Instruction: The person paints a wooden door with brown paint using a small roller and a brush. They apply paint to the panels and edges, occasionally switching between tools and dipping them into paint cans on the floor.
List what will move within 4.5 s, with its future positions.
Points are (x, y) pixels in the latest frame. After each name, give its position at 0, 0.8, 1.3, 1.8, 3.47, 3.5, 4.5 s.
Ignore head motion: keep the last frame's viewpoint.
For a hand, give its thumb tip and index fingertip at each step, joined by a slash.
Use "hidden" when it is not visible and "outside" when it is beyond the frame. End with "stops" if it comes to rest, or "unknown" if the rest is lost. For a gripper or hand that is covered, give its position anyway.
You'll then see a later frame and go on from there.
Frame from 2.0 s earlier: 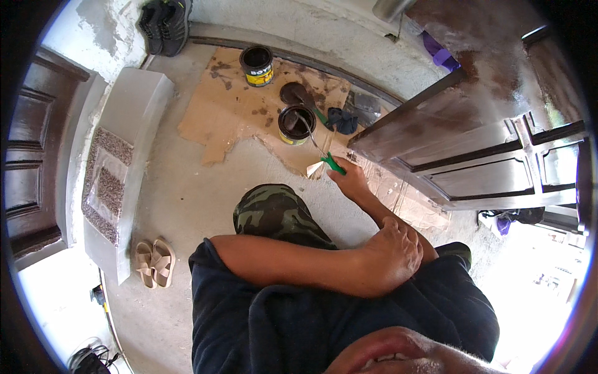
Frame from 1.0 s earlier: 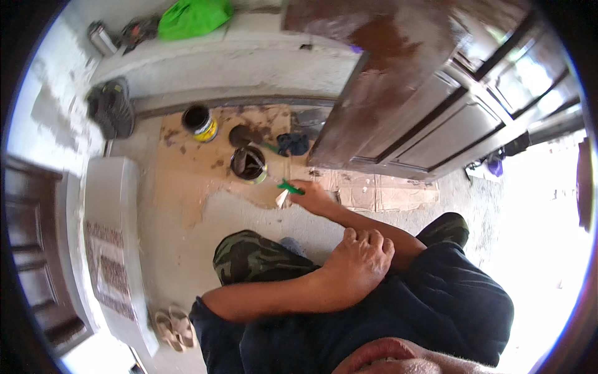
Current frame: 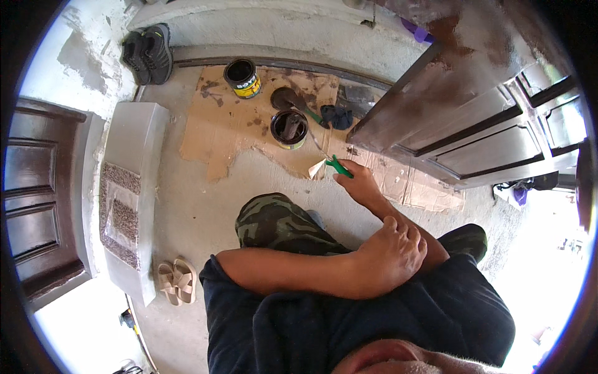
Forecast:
small paint roller with green handle: (331, 161) (361, 170) (565, 159) (558, 164) hidden hidden (518, 166)
left hand: (407, 256)/(413, 240) (412, 274)/(422, 259) (400, 244)/(407, 220) (398, 233)/(400, 212) (398, 236)/(399, 213) (397, 237)/(398, 213) (386, 227)/(388, 205)
right hand: (336, 177)/(337, 162) (373, 174)/(350, 179) (561, 167)/(559, 153) (547, 167)/(561, 171) unknown

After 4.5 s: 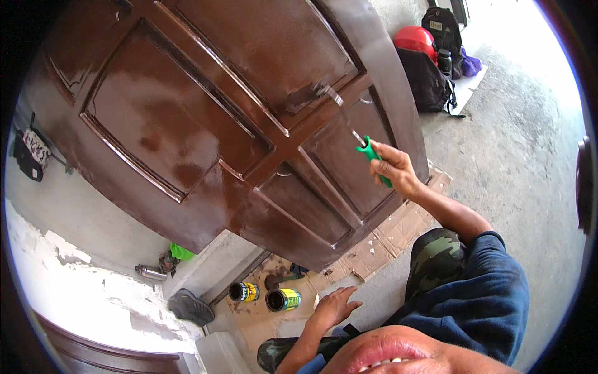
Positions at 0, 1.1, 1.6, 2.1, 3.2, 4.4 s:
small paint roller with green handle: (363, 145) (305, 31) (319, 40) (275, 10) (355, 103) (366, 127)
left hand: (360, 304)/(354, 288) (214, 327)/(207, 304) outside/(260, 367) (289, 340)/(268, 321) (222, 342)/(191, 337) (316, 300)/(302, 287)
right hand: (373, 163)/(365, 141) (308, 34)/(302, 31) (330, 52)/(325, 44) (291, 25)/(286, 16) (368, 118)/(361, 99) (373, 132)/(365, 116)

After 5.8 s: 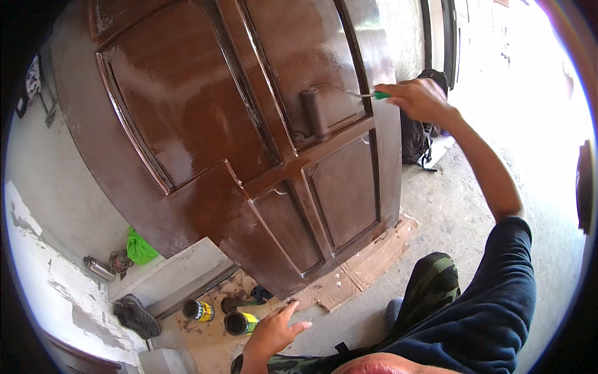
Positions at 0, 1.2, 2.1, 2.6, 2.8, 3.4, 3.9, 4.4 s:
small paint roller with green handle: (374, 94) (316, 51) (331, 34) (347, 105) (360, 159) (330, 46) (345, 102) (353, 144)
left hand: (311, 324)/(293, 304) (280, 315)/(281, 305) (290, 315)/(290, 305) (289, 311)/(298, 309) (287, 310)/(302, 311) (286, 307)/(292, 304) (283, 314)/(298, 311) (295, 317)/(280, 303)
right hand: (388, 102)/(377, 88) (317, 74)/(322, 58) (332, 51)/(334, 42) (349, 124)/(351, 110) (362, 176)/(365, 156) (333, 63)/(335, 49) (345, 120)/(350, 102) (351, 161)/(357, 138)

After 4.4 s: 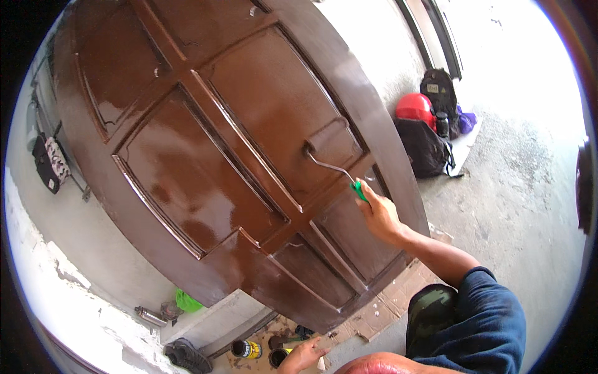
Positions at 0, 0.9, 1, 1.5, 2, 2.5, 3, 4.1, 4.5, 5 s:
small paint roller with green handle: (356, 185) (349, 180) (367, 204) (392, 197) (322, 124) (312, 107) (339, 178) (361, 204) (373, 159) (386, 101)
right hand: (357, 202)/(359, 178) (352, 200)/(354, 176) (367, 221)/(370, 197) (400, 208)/(385, 199) (331, 133)/(322, 139) (313, 112)/(317, 127) (344, 189)/(340, 189) (364, 212)/(361, 210) (385, 163)/(379, 155) (393, 100)/(386, 95)

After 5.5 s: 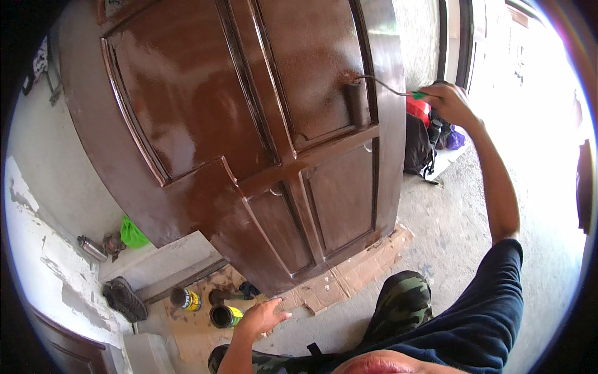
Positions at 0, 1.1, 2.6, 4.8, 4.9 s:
small paint roller with green handle: (414, 94) (368, 145) (386, 163) (371, 35) (368, 28)
left hand: (291, 315)/(278, 299) (295, 318)/(282, 301) (317, 320)/(306, 299) (298, 315)/(285, 297) (298, 314)/(285, 298)
right hand: (426, 100)/(419, 91) (368, 161)/(367, 163) (385, 175)/(384, 179) (371, 53)/(367, 59) (365, 38)/(362, 44)

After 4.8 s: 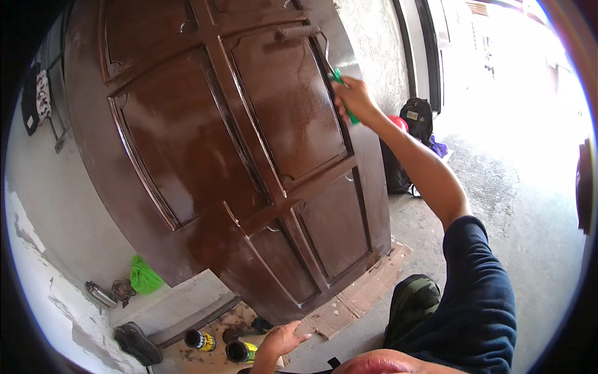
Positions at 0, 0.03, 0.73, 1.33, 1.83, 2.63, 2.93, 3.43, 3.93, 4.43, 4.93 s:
small paint roller with green handle: (335, 75) (331, 69) (370, 190) (333, 96) (341, 100) (376, 257) (378, 243) (333, 104) (315, 290) (298, 317) (268, 276)
left hand: (310, 335)/(296, 322) (310, 335)/(296, 323) (309, 338)/(294, 323) (306, 333)/(291, 322) (307, 338)/(294, 326) (316, 339)/(303, 326) (320, 343)/(307, 328) (315, 346)/(317, 333) (338, 362)/(342, 342) outside/(335, 357) outside/(318, 367)
right hand: (336, 91)/(335, 97) (330, 78)/(328, 84) (372, 202)/(369, 194) (332, 110)/(331, 111) (341, 113)/(340, 115) (377, 267)/(379, 265) (379, 252)/(381, 251) (331, 114)/(332, 123) (313, 300)/(320, 299) (296, 326)/(303, 324) (267, 288)/(262, 275)

